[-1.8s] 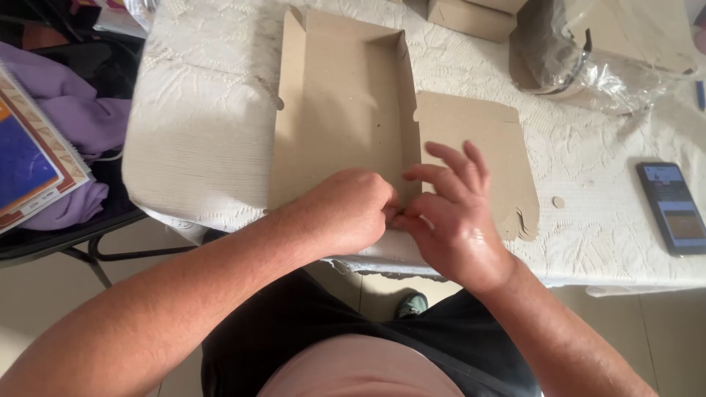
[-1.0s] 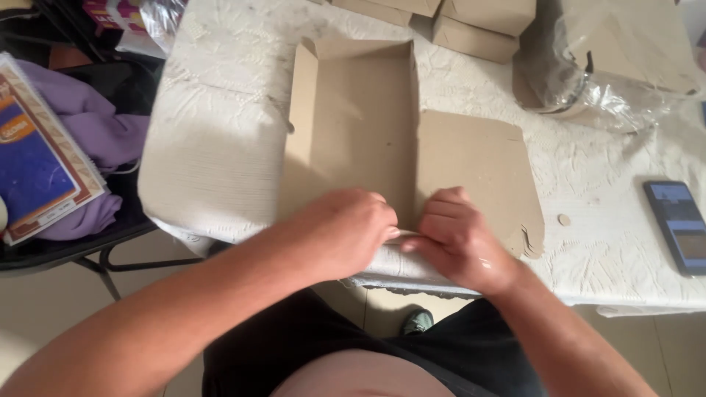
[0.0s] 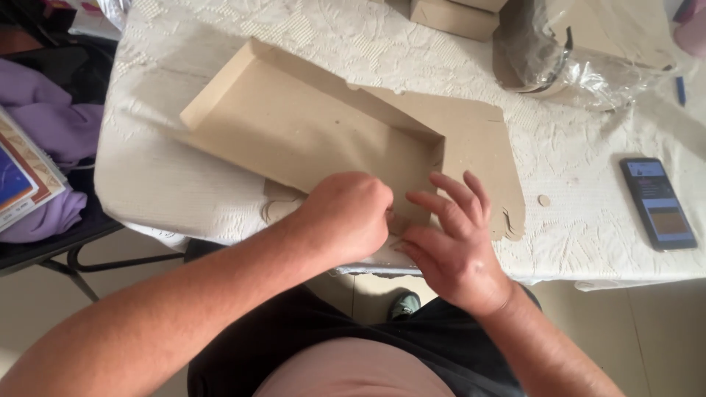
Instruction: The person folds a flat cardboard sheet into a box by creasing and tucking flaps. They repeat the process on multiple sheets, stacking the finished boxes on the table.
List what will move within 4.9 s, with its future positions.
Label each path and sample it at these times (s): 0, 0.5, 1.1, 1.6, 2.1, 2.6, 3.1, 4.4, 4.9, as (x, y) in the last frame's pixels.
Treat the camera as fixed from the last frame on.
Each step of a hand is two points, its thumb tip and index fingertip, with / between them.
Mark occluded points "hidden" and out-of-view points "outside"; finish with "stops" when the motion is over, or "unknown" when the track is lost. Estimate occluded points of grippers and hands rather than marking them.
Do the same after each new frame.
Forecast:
notched cardboard tray: (320, 138) (318, 131) (318, 128) (311, 130) (315, 128) (331, 136) (363, 189) (358, 127) (354, 121)
left hand: (374, 217)/(370, 223) (373, 206)/(370, 225) (369, 202)/(375, 217) (385, 214)/(374, 232) (389, 218)/(388, 229) (364, 193)/(386, 176) (263, 293)/(324, 275) (344, 211)/(349, 227) (347, 210)/(351, 226)
right hand: (402, 244)/(404, 235) (405, 230)/(414, 226) (379, 217)/(391, 215) (376, 229)/(416, 231) (370, 239)/(416, 233) (403, 229)/(423, 238) (395, 284)/(364, 260) (392, 225)/(397, 227) (389, 234)/(413, 225)

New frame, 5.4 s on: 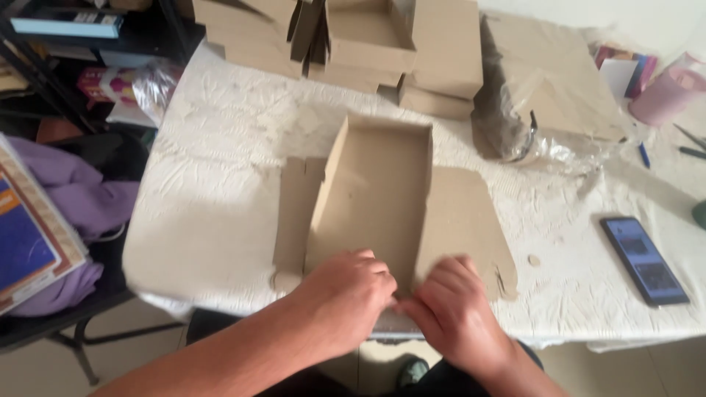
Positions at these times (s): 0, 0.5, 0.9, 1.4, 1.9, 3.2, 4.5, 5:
notched cardboard tray: (372, 204) (369, 215) (369, 215) (369, 215) (341, 267) (335, 280) (319, 307) (328, 284)
plain cardboard box half: (370, 31) (403, 13) (406, 8) (481, 167) (400, 186) (369, 259) (384, 273) (439, 253)
left hand: (383, 302)/(378, 308) (380, 46)/(412, 11) (301, 161)/(249, 84) (337, 301)/(329, 266) (276, 312)/(284, 319) (401, 303)/(359, 184) (371, 336)/(379, 220) (433, 292)/(433, 217)
right hand: (394, 304)/(418, 311) (485, 297)/(471, 293) (480, 263)/(516, 201) (591, 145)/(625, 106) (478, 139)/(486, 117) (437, 194)/(429, 190) (445, 296)/(448, 256) (442, 294)/(461, 257)

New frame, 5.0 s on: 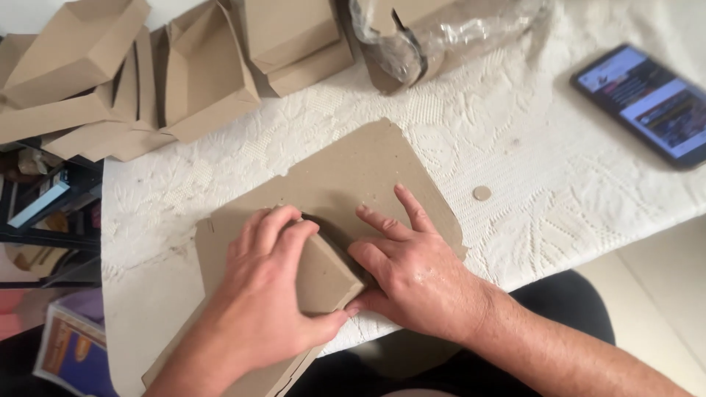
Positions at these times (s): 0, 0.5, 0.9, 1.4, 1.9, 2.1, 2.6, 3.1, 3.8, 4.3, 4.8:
notched cardboard tray: (281, 325) (313, 307) (270, 342) (239, 366) (228, 357) (223, 359) (231, 369) (223, 367) (233, 367) (235, 355) (223, 386)
plain cardboard box half: (265, 314) (289, 313) (252, 331) (233, 346) (221, 348) (217, 348) (234, 347) (222, 357) (228, 360) (217, 363) (228, 389)
left hand: (347, 313)/(310, 227) (330, 329)/(318, 226) (332, 303)/(306, 226) (345, 298)/(300, 229) (326, 295)/(319, 273) (334, 307)/(319, 253) (307, 325)/(276, 235) (303, 331)/(326, 276) (345, 345)/(262, 248) outside/(249, 296) outside
right hand: (354, 313)/(361, 258) (371, 308)/(371, 250) (359, 307)/(357, 274) (342, 295)/(341, 282) (345, 285)/(338, 284) (342, 296)/(334, 287) (341, 313)/(340, 302) (329, 334)/(323, 337) (341, 321)/(338, 284) (301, 300)/(333, 259) (326, 342)/(309, 280)

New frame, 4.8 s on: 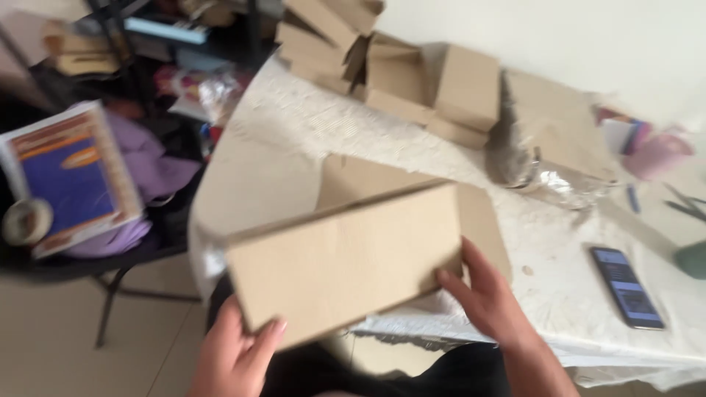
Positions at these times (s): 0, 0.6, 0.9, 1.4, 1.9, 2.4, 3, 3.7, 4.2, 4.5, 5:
notched cardboard tray: (344, 260) (513, 41) (485, 107) stops
plain cardboard box half: (347, 265) (514, 33) (488, 100) stops
die-cut cardboard sheet: (403, 179) (403, 179) (403, 179) (403, 179) (427, 196) (422, 208) (420, 202) (443, 201) (449, 203) (496, 223) (401, 187)
left hand: (276, 332)/(264, 295) (317, 176)/(305, 141) (308, 174)/(304, 140) (351, 182)/(350, 165) (374, 255)/(381, 246) (397, 259)/(394, 267) (375, 253)/(367, 246) (425, 263)/(419, 210) (518, 276)/(495, 233) (474, 296)/(478, 297) (367, 271)/(366, 277)
right hand: (442, 280)/(447, 238) (540, 85)/(535, 65) (483, 141)/(485, 114) (420, 279)/(441, 216) (459, 276)/(446, 254) (425, 265)/(417, 264) (444, 269)/(462, 269) (476, 283)/(494, 261) (517, 249)/(512, 235) (521, 295)/(524, 270) (424, 273)/(412, 270)

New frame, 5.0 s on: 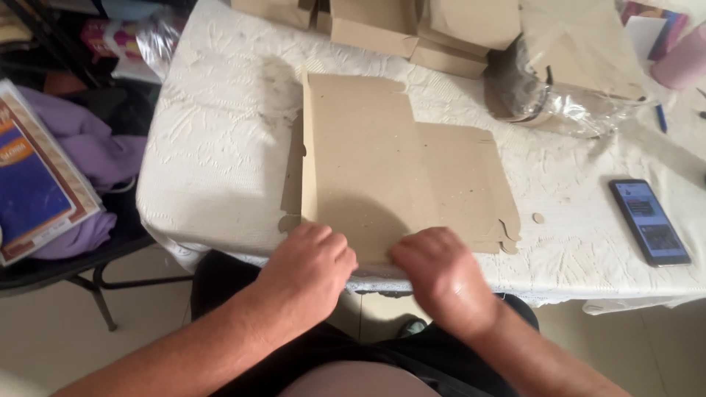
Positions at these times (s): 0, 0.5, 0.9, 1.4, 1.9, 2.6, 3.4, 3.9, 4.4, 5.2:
die-cut cardboard sheet: (362, 171) (359, 165) (357, 171) (312, 202) (393, 123) (383, 188) (375, 192) (379, 181) (382, 191) (362, 186)
die-cut cardboard sheet: (447, 185) (447, 185) (447, 185) (447, 185) (419, 237) (412, 206) stops
left hand: (340, 260)/(341, 266) (368, 258)/(354, 204) (377, 257)/(361, 270) (274, 283)/(269, 281) (414, 290)/(420, 284) (317, 243)/(333, 223) (354, 242)/(350, 244) (312, 225)/(300, 221) (290, 235)/(268, 173) (453, 211)/(451, 188)
right hand: (404, 256)/(391, 255) (411, 255)/(428, 218) (462, 227)/(448, 204) (389, 217)/(392, 214) (462, 148)/(450, 157) (398, 252)/(396, 236) (377, 239)/(373, 235) (435, 235)/(447, 234) (444, 250)/(464, 237) (470, 209)/(472, 201)

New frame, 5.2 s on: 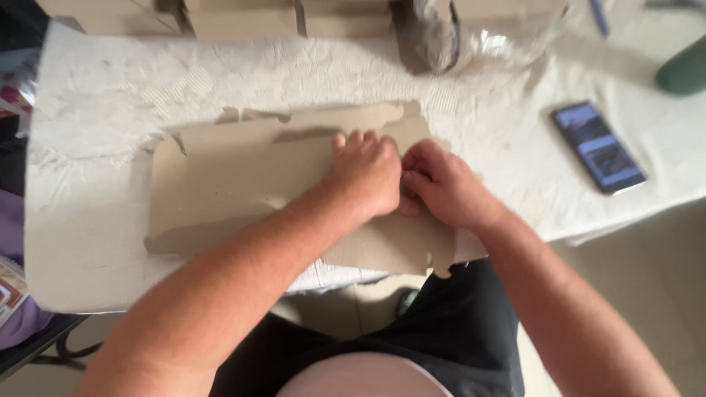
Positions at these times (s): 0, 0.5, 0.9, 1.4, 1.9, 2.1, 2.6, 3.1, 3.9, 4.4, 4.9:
die-cut cardboard sheet: (287, 182) (247, 237) (225, 178) (229, 166) (223, 198) (196, 218) (213, 177) (210, 177) (205, 172) (197, 172) (198, 175)
left hand: (388, 187)/(382, 161) (240, 348)/(248, 346) (246, 273)/(248, 277) (272, 271)/(236, 211) (199, 285)/(201, 295) (227, 308)/(219, 312) (304, 226)/(305, 236) (294, 235)/(315, 241) (309, 230)/(317, 241) (292, 229)/(297, 236) (291, 228)/(300, 233)
right hand: (405, 181)/(407, 171) (351, 294)/(346, 279) (299, 252)/(294, 250) (284, 274)/(298, 213) (233, 297)/(240, 298) (299, 301)/(288, 294) (339, 246)/(337, 236) (315, 235)/(321, 235) (341, 241)/(345, 237) (338, 234)/(345, 230) (332, 226)/(340, 231)

